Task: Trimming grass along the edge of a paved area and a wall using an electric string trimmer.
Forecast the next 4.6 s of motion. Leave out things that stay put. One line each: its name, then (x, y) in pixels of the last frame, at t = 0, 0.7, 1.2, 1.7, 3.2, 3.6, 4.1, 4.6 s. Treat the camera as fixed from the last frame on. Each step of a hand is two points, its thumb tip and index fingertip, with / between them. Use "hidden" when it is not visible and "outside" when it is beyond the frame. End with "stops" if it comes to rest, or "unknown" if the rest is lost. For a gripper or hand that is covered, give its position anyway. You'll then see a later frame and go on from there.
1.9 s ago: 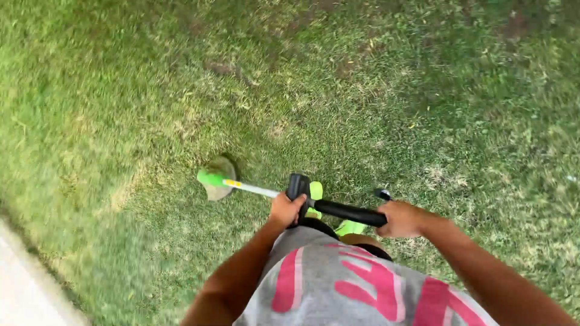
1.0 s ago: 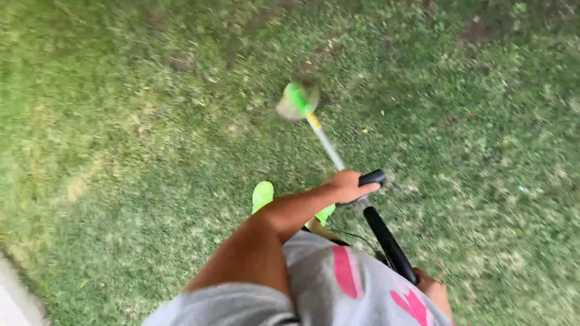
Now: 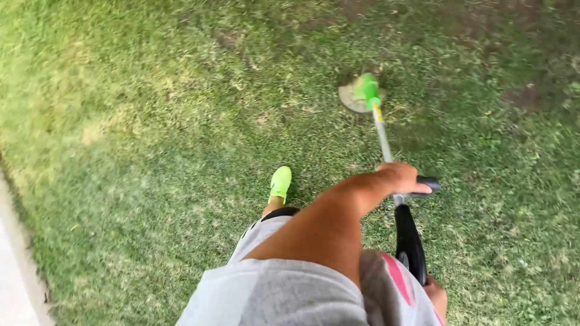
green and black electric string trimmer: (394, 181) (239, 143) (269, 145) (395, 181) (506, 222) (458, 132) (381, 87) (389, 86)
left hand: (432, 191)/(407, 189) (253, 129)/(245, 143) (278, 139)/(266, 149) (424, 183)/(393, 182) (553, 245)/(521, 231) (494, 136)/(468, 138) (406, 75)/(381, 91) (396, 83)/(373, 91)
right hand: (406, 313)/(414, 307) (299, 200)/(312, 198) (320, 201)/(332, 204) (430, 276)/(434, 269) (471, 311)/(470, 324) (465, 219)/(465, 233) (428, 160)/(431, 161) (452, 151)/(453, 151)

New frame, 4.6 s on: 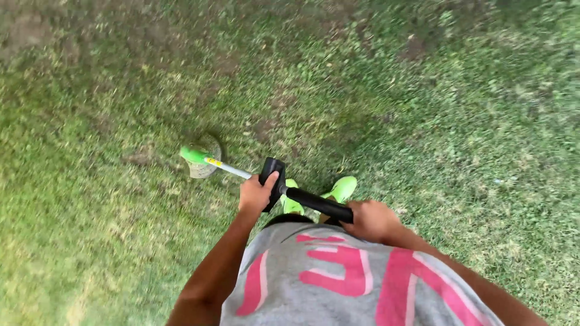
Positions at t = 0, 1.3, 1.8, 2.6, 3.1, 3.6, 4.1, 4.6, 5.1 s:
green and black electric string trimmer: (269, 185) (488, 195) (403, 106) (285, 45) (358, 62) (471, 107) (494, 166) (417, 134) (293, 137)
left hand: (275, 172)/(264, 182) (524, 215)/(496, 206) (435, 105)/(413, 110) (299, 32)/(280, 52) (381, 55)/(357, 63) (499, 114)/(475, 110) (533, 178)/(511, 172) (456, 128)/(432, 130) (306, 120)/(297, 133)

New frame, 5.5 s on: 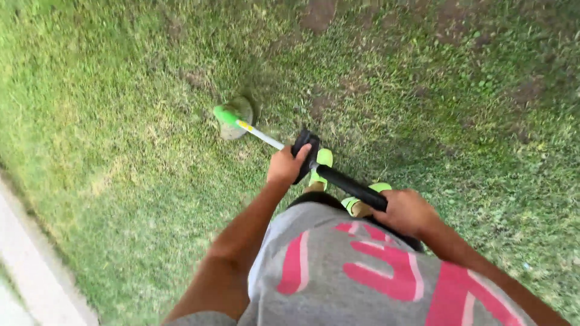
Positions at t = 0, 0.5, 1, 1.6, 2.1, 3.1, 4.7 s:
green and black electric string trimmer: (301, 159) (380, 189) (518, 239) (570, 293) outside outside (566, 21)
left hand: (313, 150)/(299, 160) (399, 180)/(375, 184) (547, 253)/(515, 236) outside outside outside/(481, 5) outside
right hand: (374, 216)/(382, 207) (448, 268)/(456, 260) outside outside (559, 236)/(546, 251) (534, 90)/(537, 98) (539, 121)/(534, 159)

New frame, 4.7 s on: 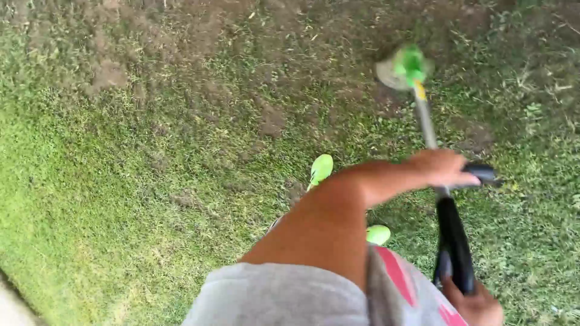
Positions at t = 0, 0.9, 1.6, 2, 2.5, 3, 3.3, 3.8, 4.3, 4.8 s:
green and black electric string trimmer: (438, 172) (244, 94) (427, 96) outside outside outside (550, 241) (510, 237) outside outside
left hand: (477, 182)/(458, 182) (253, 81)/(246, 93) (444, 92)/(416, 90) outside outside outside (579, 265)/(553, 245) (537, 251)/(504, 225) outside outside
right hand: (443, 268)/(455, 298) (295, 140)/(312, 139) (426, 189)/(432, 193) (531, 242)/(528, 253) outside outside (485, 323)/outside (468, 325)/(465, 324) outside outside

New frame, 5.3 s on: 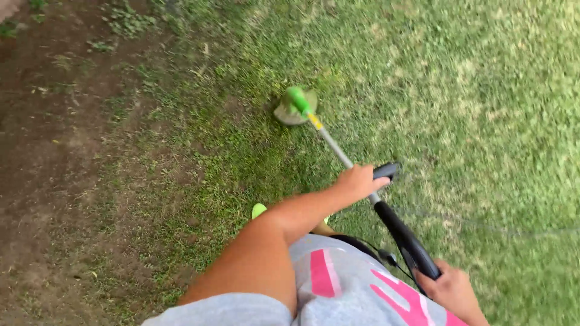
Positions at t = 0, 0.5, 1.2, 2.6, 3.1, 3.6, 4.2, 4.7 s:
green and black electric string trimmer: (365, 185) (348, 186) (336, 165) outside outside outside outside outside
black extension cord with gray connector: (485, 226) (485, 226) (485, 226) (536, 76) outside (458, 62) outside outside
left hand: (387, 182)/(373, 181) (362, 179)/(349, 183) (342, 147)/(334, 160) outside unknown
right hand: (417, 273)/(424, 276) (428, 251)/(423, 236) (446, 227)/(418, 232) (430, 77)/(427, 89) outside (566, 175)/(568, 171) outside outside

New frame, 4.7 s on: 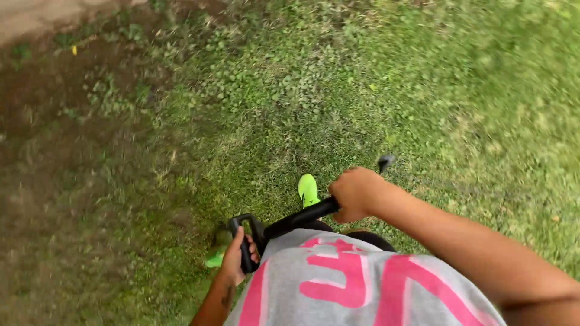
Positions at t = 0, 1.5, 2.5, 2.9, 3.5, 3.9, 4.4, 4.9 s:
green and black electric string trimmer: (258, 238) (573, 95) (396, 78) (363, 65) (337, 81) (304, 83) (384, 42) (509, 33)
left hand: (240, 226)/(249, 241) outside (422, 52)/(398, 74) (374, 41)/(363, 62) (349, 56)/(345, 73) (314, 63)/(305, 82) (411, 23)/(384, 40) (555, 20)/(524, 34)
right hand: (337, 217)/(345, 203) outside (470, 135)/(476, 140) (460, 108)/(455, 108) (429, 115)/(429, 115) (385, 115)/(386, 110) (436, 113)/(441, 113) (520, 118)/(521, 132)

